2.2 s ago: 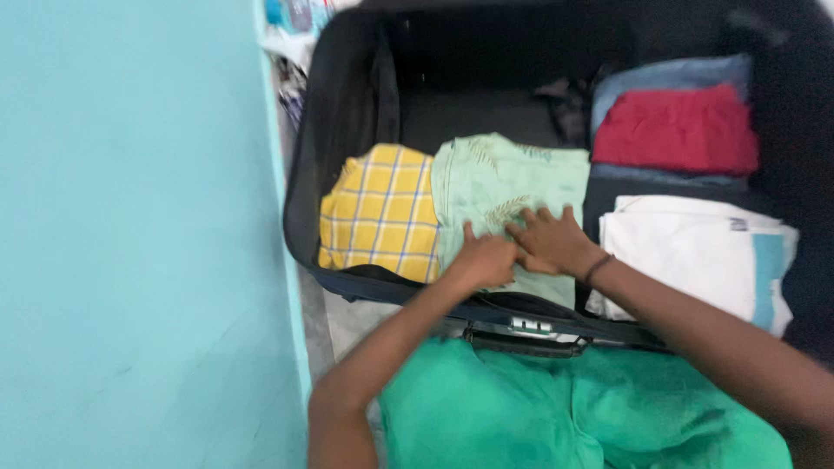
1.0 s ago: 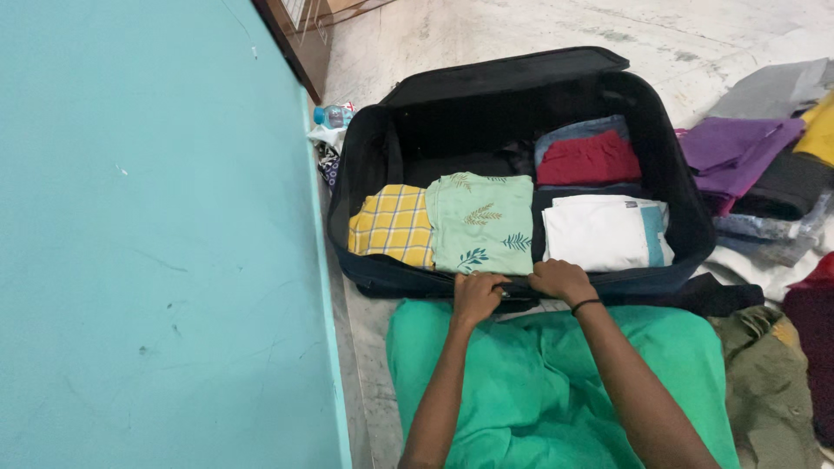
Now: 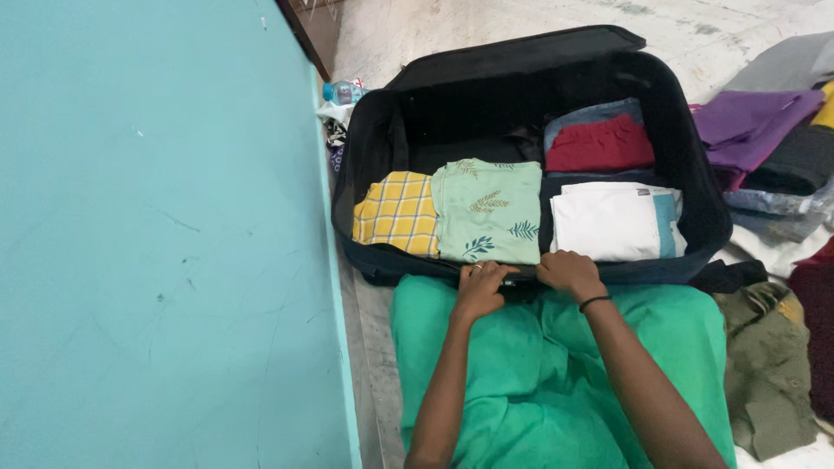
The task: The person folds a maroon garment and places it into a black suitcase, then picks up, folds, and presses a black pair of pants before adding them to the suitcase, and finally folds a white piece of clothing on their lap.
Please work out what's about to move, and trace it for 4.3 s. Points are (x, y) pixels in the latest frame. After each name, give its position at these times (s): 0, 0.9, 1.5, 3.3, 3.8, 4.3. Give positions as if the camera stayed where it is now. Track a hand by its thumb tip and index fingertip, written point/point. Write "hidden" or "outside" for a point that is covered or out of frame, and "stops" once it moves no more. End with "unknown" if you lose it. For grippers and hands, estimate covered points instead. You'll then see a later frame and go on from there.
black suitcase: (528, 163) (496, 157) stops
maroon garment: (817, 332) (817, 332) (817, 332) outside (697, 220) (469, 317)
left hand: (495, 298)/(515, 272) (497, 276)/(513, 252) (500, 273)/(503, 250) (488, 259)/(505, 236) (494, 261)/(502, 223) (407, 300)/(412, 263)
right hand: (539, 266)/(548, 271) (536, 250)/(543, 245) (524, 252)/(533, 239) (809, 293)/outside (649, 232)/(664, 184) (405, 353)/(377, 315)

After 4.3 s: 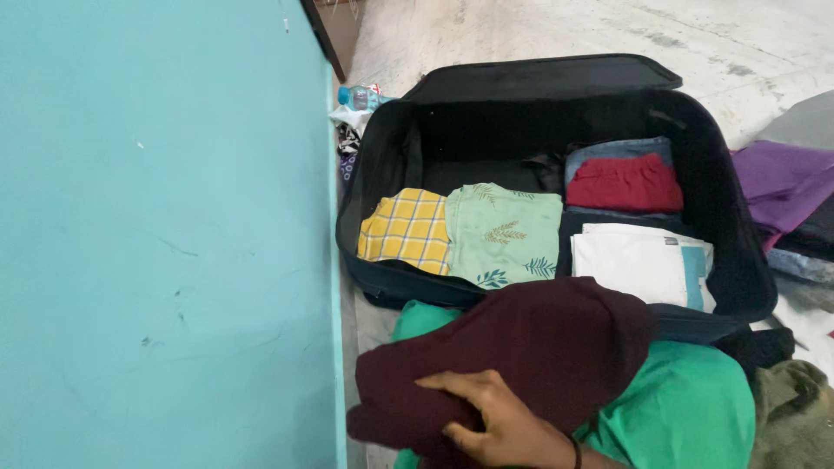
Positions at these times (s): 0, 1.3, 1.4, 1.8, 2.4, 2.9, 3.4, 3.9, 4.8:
maroon garment: (502, 365) (507, 349) (523, 332) (427, 345) (411, 353) (419, 356) (438, 373) (430, 391) (419, 361)
left hand: (443, 350)/(448, 307) (415, 340)/(419, 316) (415, 338)/(419, 316) (386, 322)/(391, 305) (420, 371)/(403, 341) (421, 376)/(402, 346) (379, 384)/(371, 358) (364, 384)/(351, 337) (373, 407)/(385, 374)
right hand: (449, 431)/(419, 383) (658, 316)/(649, 304) (675, 306)/(666, 297) (484, 366)/(477, 323) (434, 351)/(421, 314) (439, 353)/(426, 318) (494, 333)/(485, 306) (483, 337)/(475, 302) (545, 379)/(516, 361)

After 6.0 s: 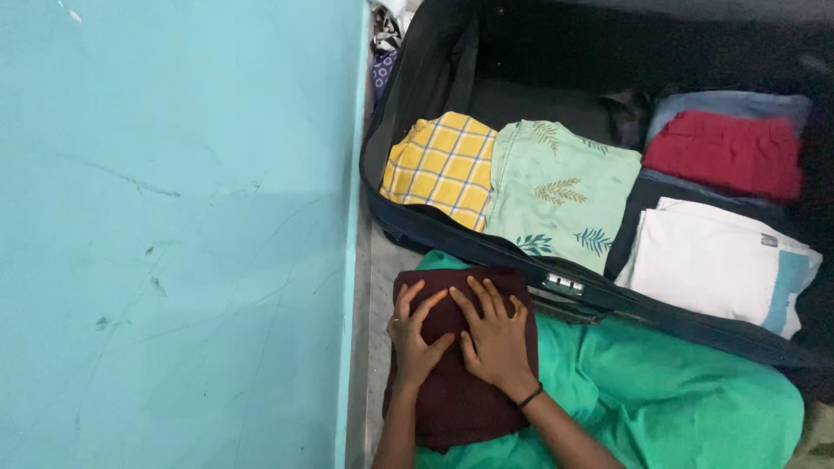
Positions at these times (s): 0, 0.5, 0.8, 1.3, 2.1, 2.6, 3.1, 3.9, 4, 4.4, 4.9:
left hand: (459, 335)/(442, 295) (455, 335)/(442, 296) (446, 340)/(438, 302) (426, 386)/(411, 344) (448, 325)/(438, 276) (454, 321)/(440, 283) (438, 333)/(435, 293) (426, 400)/(423, 345) (435, 397)/(425, 337) (456, 334)/(436, 280) (455, 329)/(443, 285)
right hand: (461, 334)/(455, 288) (466, 337)/(462, 293) (464, 344)/(459, 298) (477, 429)/(456, 392) (451, 336)/(444, 288) (456, 333)/(452, 286) (462, 340)/(457, 294) (474, 410)/(462, 364) (468, 398)/(459, 352) (458, 328)/(448, 282) (457, 328)/(452, 286)

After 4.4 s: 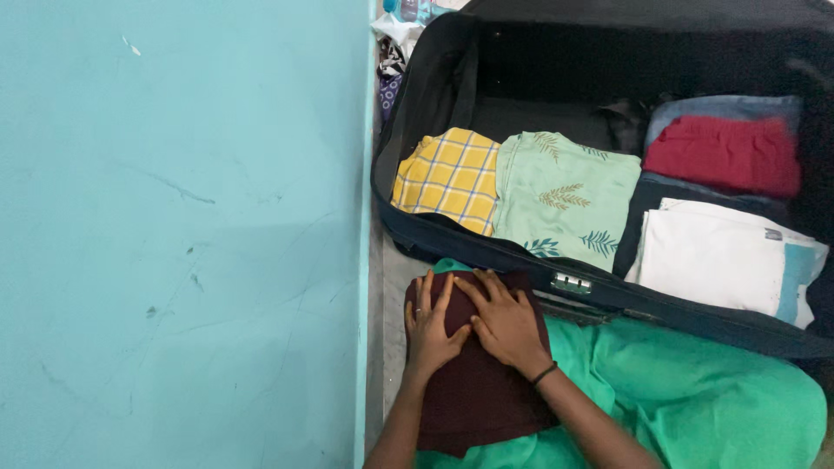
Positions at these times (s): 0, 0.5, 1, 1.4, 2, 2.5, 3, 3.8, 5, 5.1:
maroon garment: (476, 362) (473, 357) (470, 364) (471, 369) (479, 374) (481, 374) (482, 371) (715, 283) (691, 103) (692, 105)
left hand: (471, 330)/(450, 279) (470, 325)/(457, 283) (468, 327)/(457, 289) (451, 363)/(440, 323) (435, 379)/(393, 341) (417, 388)/(393, 361) (402, 402)/(376, 359) (512, 346)/(496, 264) (619, 185)/(661, 151) (620, 194)/(659, 165)
right hand: (473, 322)/(461, 279) (472, 322)/(465, 283) (476, 329)/(470, 288) (465, 370)/(466, 322) (498, 392)/(489, 355) (540, 376)/(543, 333) (527, 372)/(527, 346) (720, 358)/(725, 322) (677, 185)/(667, 121) (671, 170)/(665, 122)

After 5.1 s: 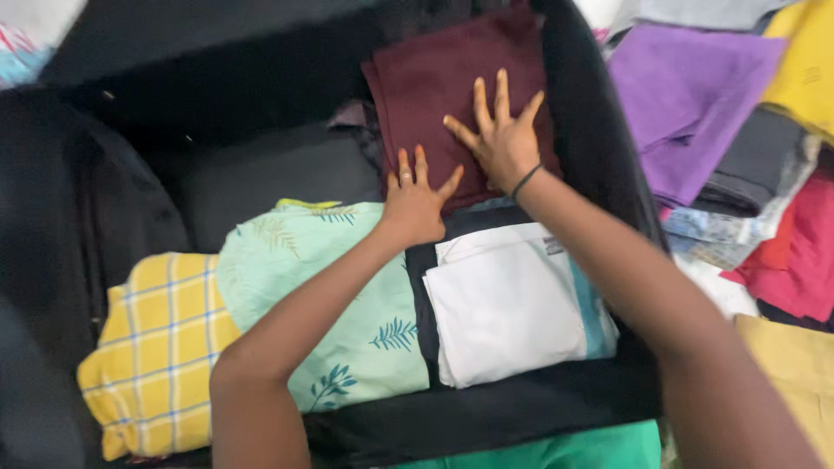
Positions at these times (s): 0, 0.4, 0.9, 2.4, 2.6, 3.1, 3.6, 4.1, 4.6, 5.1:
maroon garment: (459, 111) (496, 147) stops
left hand: (438, 225)/(462, 171) (476, 416)/(501, 374) (496, 440)/(516, 407) (440, 426)/(465, 377) (433, 419)/(453, 363) (454, 426)/(467, 362) (486, 435)/(501, 376) (484, 432)/(502, 377) outside/(534, 438) outside/(490, 442)
right hand: (478, 166)/(443, 113) (510, 358)/(502, 315) (536, 382)/(541, 348) (824, 318)/outside (810, 317)/outside (808, 316)/outside (785, 300)/(830, 252) (822, 291)/outside outside outside

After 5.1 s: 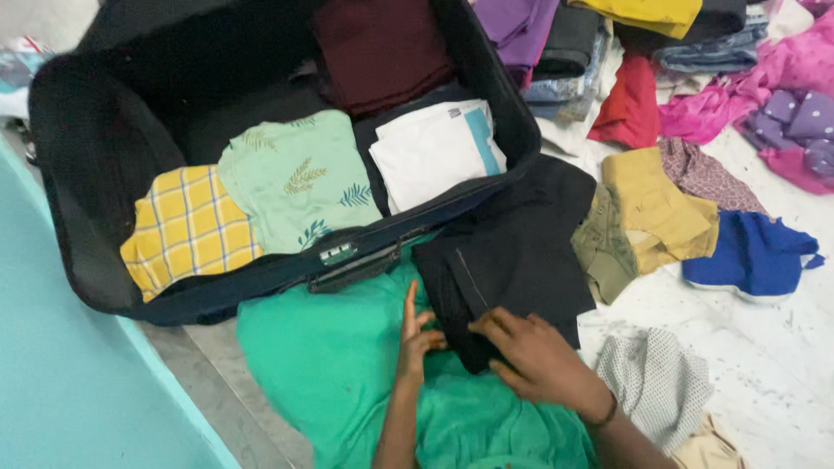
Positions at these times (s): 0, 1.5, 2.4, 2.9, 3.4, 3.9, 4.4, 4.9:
black pants: (511, 261) (428, 301) (454, 303) (450, 303) (455, 307) (457, 301) (461, 299) (470, 307)
left hand: (435, 328)/(412, 280) (357, 388)/(378, 344) (425, 362)/(452, 347) (412, 324)/(425, 282) (410, 316)/(426, 287) (404, 309)/(420, 292) (420, 316)/(424, 322) (408, 345)/(442, 300)
right hand: (493, 368)/(472, 325) (393, 398)/(379, 361) (553, 272)/(557, 240) (458, 346)/(456, 323) (461, 347)/(464, 328) (466, 349)/(468, 334) (450, 324)/(464, 305) (465, 306)/(477, 296)

